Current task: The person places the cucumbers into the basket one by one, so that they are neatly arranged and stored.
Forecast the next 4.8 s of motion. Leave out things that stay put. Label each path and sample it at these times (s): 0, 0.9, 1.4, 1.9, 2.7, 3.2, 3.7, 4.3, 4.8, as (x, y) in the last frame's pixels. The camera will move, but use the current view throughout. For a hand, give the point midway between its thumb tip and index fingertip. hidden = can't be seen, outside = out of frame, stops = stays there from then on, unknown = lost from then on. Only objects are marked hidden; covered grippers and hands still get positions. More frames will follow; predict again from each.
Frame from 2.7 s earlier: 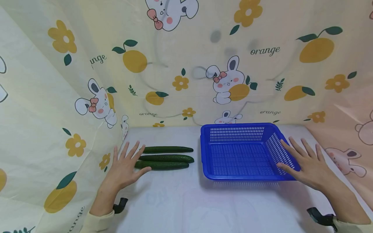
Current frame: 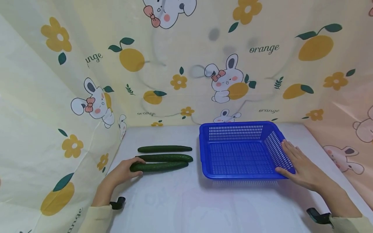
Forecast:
green cucumber: (159, 167) (161, 150) (192, 144) (221, 150) (241, 152) (244, 157) (244, 161) stops
left hand: (148, 168) (149, 151) (179, 144) (210, 147) (233, 148) (237, 154) (233, 159) (215, 141) (181, 148)

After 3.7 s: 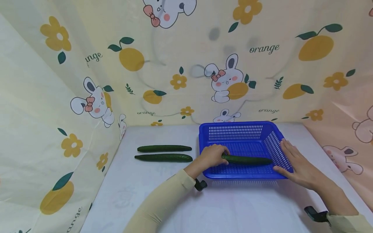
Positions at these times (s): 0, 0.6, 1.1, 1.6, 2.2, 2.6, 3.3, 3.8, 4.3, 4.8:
green cucumber: (164, 157) (164, 157) (164, 157) (164, 157) (164, 158) (164, 155) (163, 149) (178, 144) (206, 141) (226, 140)
left hand: (232, 158) (214, 141) (181, 148) (157, 157) (155, 159) (154, 156) (151, 149) (165, 143) (193, 140) (213, 137)

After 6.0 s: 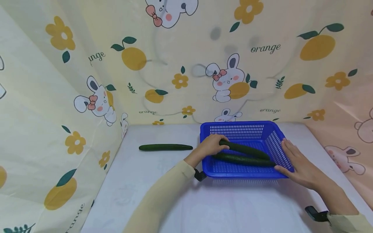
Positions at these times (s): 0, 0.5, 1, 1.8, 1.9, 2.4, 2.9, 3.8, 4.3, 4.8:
green cucumber: (166, 147) (166, 147) (166, 147) (166, 147) (166, 147) (166, 147) (167, 146) (167, 140) (175, 132) (199, 131)
left hand: (233, 145) (232, 148) (224, 141) (177, 139) (173, 140) (159, 145) (156, 148) (152, 142) (159, 133) (183, 132)

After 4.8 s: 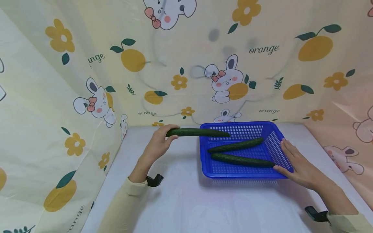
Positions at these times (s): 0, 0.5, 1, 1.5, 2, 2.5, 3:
green cucumber: (198, 132) (221, 136) (235, 141) (240, 145) (241, 147) (239, 150) (239, 150)
left hand: (182, 132) (206, 133) (222, 137) (229, 141) (231, 144) (228, 140) (212, 136)

